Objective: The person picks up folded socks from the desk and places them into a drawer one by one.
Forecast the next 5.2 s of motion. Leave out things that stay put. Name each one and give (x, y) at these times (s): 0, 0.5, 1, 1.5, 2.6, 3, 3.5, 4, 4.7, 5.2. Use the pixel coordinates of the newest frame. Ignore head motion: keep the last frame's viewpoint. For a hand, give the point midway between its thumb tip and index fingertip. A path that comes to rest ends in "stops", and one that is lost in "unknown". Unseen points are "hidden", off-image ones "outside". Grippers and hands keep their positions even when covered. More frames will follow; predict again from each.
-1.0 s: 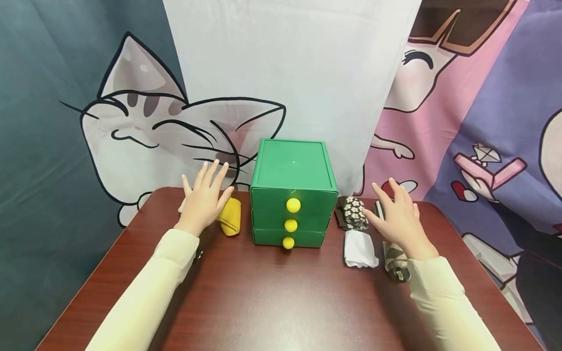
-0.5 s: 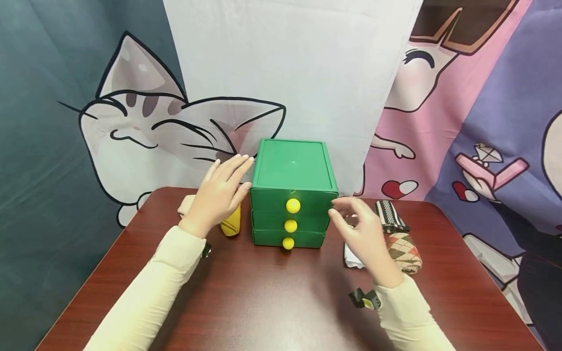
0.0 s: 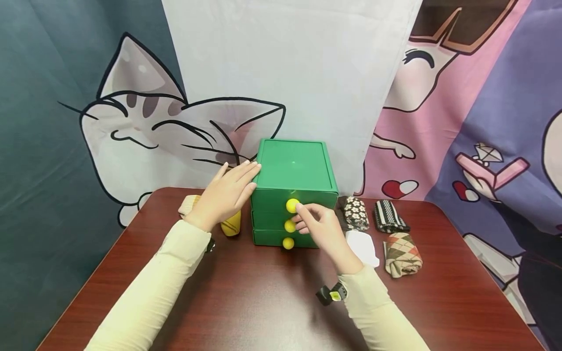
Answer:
green drawer with yellow knob: (293, 201) (293, 203) (295, 220) (294, 240) (296, 251) stops
right hand: (294, 210) (291, 212) (292, 234) (291, 261) (314, 273) (363, 227) (365, 199) (362, 215) (355, 218) (353, 214)

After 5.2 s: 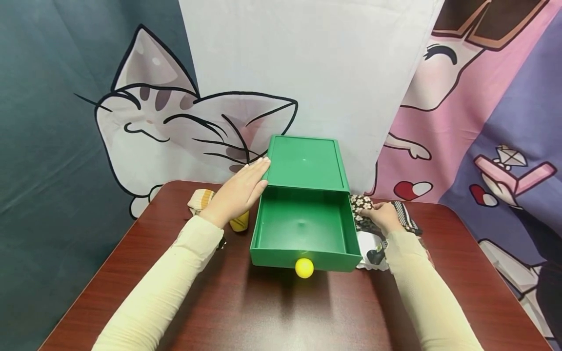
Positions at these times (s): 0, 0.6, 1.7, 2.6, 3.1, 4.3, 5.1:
brown floral socks: (362, 210) (365, 203) (391, 175) (336, 177) (299, 207) (281, 226) (285, 225)
right hand: (363, 215) (369, 201) (395, 174) (346, 173) (306, 204) (290, 221) (336, 202)

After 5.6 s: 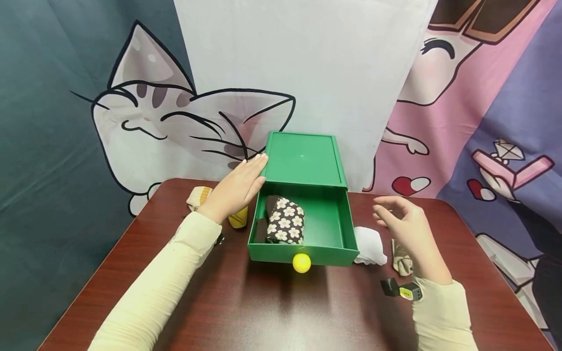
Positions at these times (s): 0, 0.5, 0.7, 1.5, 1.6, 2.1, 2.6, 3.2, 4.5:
white folded socks: (369, 246) (369, 246) (369, 246) (367, 246) (367, 246) (368, 245) (365, 247) (364, 241) (386, 196)
right hand: (374, 205) (382, 227) (379, 236) (370, 248) (371, 247) (373, 243) (366, 253) (365, 243) (392, 195)

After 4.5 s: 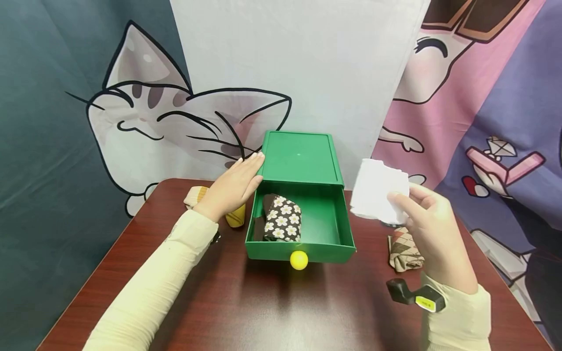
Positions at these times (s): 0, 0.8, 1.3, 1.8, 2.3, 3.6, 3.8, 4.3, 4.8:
green drawer with yellow knob: (299, 246) (299, 246) (299, 246) (299, 246) (299, 246) (299, 245) (300, 245) (301, 229) (299, 209)
white folded socks: (380, 192) (325, 203) (313, 213) (316, 215) (320, 211) stops
right hand: (387, 192) (331, 194) (320, 201) (328, 201) (331, 209) (297, 273) (297, 271) (297, 251) (296, 227)

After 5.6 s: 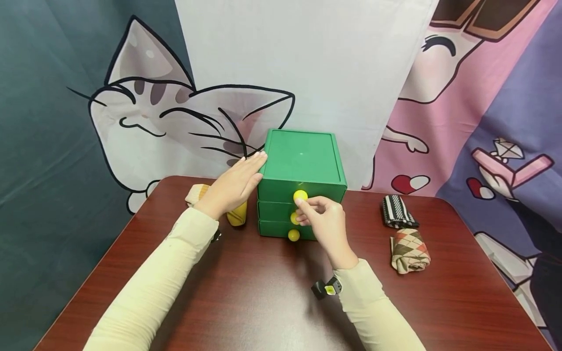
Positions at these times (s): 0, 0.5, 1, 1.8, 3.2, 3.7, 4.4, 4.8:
green drawer with yellow knob: (296, 214) (296, 214) (297, 215) (298, 224) (299, 277) stops
right hand: (296, 203) (296, 207) (297, 223) (291, 237) (298, 309) (298, 311) (357, 252) (402, 222)

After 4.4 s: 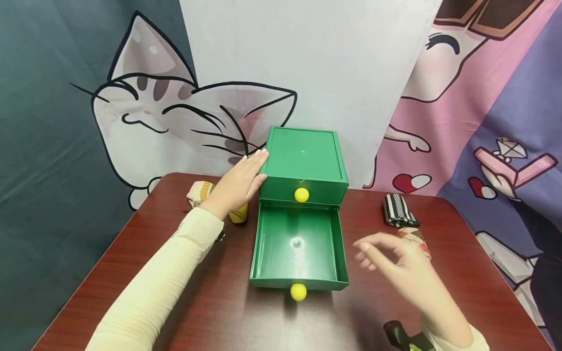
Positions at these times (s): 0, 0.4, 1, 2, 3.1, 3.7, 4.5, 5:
beige argyle socks: (413, 243) (413, 243) (413, 243) (405, 247) (391, 228) (375, 222) (301, 233) (280, 243)
right hand: (358, 250) (403, 221) (428, 232) (408, 248) (397, 224) (384, 218) (308, 225) (286, 233)

